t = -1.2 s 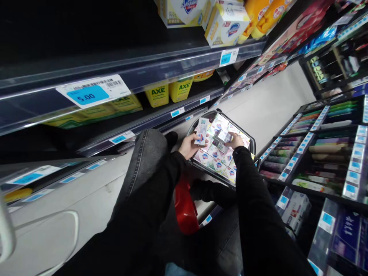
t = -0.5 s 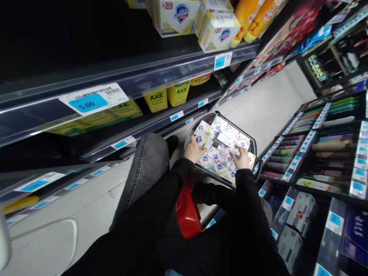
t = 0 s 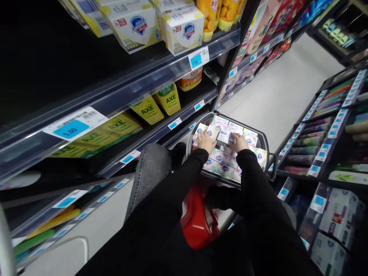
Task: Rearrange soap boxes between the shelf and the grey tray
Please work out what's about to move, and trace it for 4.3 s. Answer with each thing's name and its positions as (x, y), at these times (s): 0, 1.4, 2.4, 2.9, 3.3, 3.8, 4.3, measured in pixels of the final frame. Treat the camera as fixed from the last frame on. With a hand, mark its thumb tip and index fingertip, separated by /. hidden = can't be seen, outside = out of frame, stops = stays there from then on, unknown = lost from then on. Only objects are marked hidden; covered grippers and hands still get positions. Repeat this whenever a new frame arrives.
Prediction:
white and yellow soap box: (133, 26) (133, 26) (122, 17) (221, 191) (208, 162) (206, 153) (207, 151)
left hand: (214, 141)/(205, 132) (214, 142)/(204, 130) (147, 38)/(112, 4) (225, 196)/(219, 186) (210, 161)/(205, 155) (202, 151)/(202, 144) (202, 149)/(201, 143)
right hand: (228, 145)/(229, 134) (232, 141)/(235, 132) (258, 170)/(253, 170) (248, 177)/(238, 170) (219, 165)/(217, 160) (215, 151)/(216, 148) (211, 156)/(217, 148)

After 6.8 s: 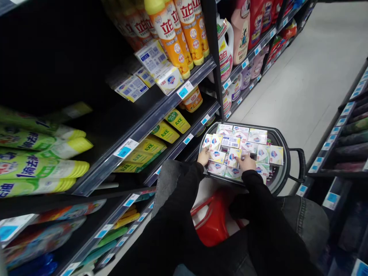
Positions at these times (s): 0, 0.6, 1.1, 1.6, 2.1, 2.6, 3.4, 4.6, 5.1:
white and yellow soap box: (170, 80) (170, 80) (170, 80) (170, 80) (170, 80) (170, 80) (168, 78) (232, 206) (228, 194)
white and yellow soap box: hidden hidden hidden hidden hidden hidden hidden (234, 172) (256, 172)
left hand: (209, 151)/(208, 146) (211, 154)/(211, 153) (213, 154)/(212, 153) unknown
right hand: (236, 157)/(241, 157) (234, 155)/(239, 155) (240, 148)/(243, 140) (240, 143)/(240, 137) (240, 144)/(239, 138) (240, 145)/(238, 139) (246, 146)/(244, 143) (217, 222)/(238, 197) (252, 173)/(263, 168)

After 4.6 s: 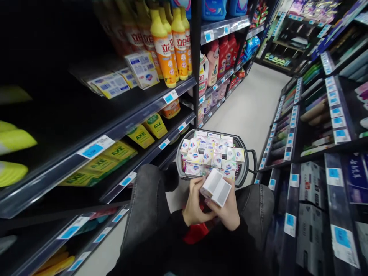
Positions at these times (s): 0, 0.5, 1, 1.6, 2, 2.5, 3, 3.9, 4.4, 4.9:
white and yellow soap box: (216, 188) (208, 190) (211, 192) (212, 193) (212, 191) (213, 192) (213, 192) (214, 182) (221, 163) (220, 162)
white and yellow soap box: (217, 159) (229, 169) (223, 152) (222, 152) (221, 150) stops
left hand: (216, 208)/(207, 179) (207, 202)/(211, 184) (208, 204)/(213, 187) (209, 204)/(214, 187) (210, 204)/(215, 186) (210, 203)/(215, 186) (210, 204)/(215, 186) (215, 204)/(218, 181) (194, 169)/(196, 166) (193, 145)/(193, 141)
right hand: (207, 199)/(221, 179) (226, 169)/(233, 164) (219, 152)/(227, 149) (219, 151)/(225, 149) (221, 162)/(222, 143) (223, 159)/(220, 141) (222, 159)/(221, 141) (212, 188)/(216, 177) (223, 168)/(224, 158) (220, 167)/(227, 155)

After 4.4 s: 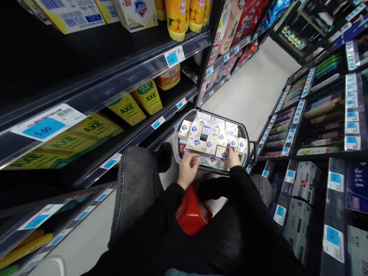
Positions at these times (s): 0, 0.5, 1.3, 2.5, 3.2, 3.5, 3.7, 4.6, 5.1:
white and yellow soap box: (76, 14) (76, 14) (76, 14) (76, 14) (68, 6) (62, 6) (68, 5) (245, 152) (244, 142)
left hand: (197, 159)/(198, 156) (193, 129)/(193, 124) (194, 131)/(193, 124) (181, 121)/(180, 117) (78, 41)/outside (68, 35)/(54, 0) (67, 33)/outside (250, 158)/(245, 155) (216, 148)/(215, 142)
right hand: (223, 158)/(226, 147) (220, 156)/(229, 145) (221, 159)/(226, 147) (227, 141)/(227, 140) (226, 143)/(224, 143) (229, 143)/(226, 142) (230, 143)/(227, 141) (257, 154)/(246, 149) (243, 146)/(245, 145)

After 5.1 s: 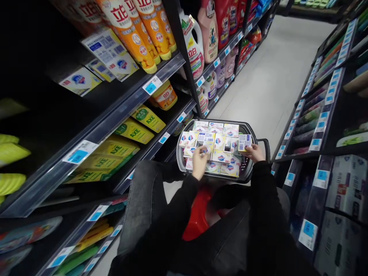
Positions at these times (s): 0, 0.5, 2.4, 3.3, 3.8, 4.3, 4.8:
white and yellow soap box: (245, 143) (235, 141) stops
white and yellow soap box: (80, 81) (80, 81) (76, 95) (220, 205) (240, 162) (239, 154) (239, 153)
left hand: (208, 154)/(206, 147) (182, 154)/(181, 151) (77, 96)/(38, 92) (212, 215)/(204, 190) (186, 160)/(185, 154) (187, 155)/(186, 149) (187, 156)/(186, 150)
right hand: (244, 147)/(247, 145) (238, 144)/(240, 136) (253, 136)/(259, 130) (221, 210)/(226, 195) (240, 158)/(243, 161) (242, 155)/(243, 155) (237, 156)/(242, 154)

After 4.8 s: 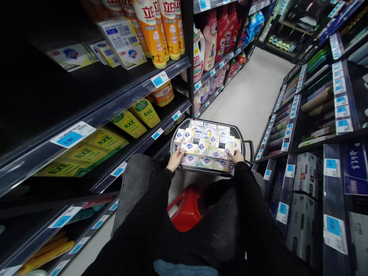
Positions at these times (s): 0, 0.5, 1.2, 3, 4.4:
white and yellow soap box: (120, 34) (120, 34) (120, 34) (159, 172) (189, 161)
left hand: (183, 152)/(181, 147) (184, 153)/(183, 147) (184, 152)/(181, 146) (151, 150)/(163, 145) (185, 166)/(183, 159)
right hand: (229, 154)/(232, 153) (228, 155)/(232, 153) (227, 155)/(232, 155) (244, 151)/(243, 150) (194, 167)/(193, 158)

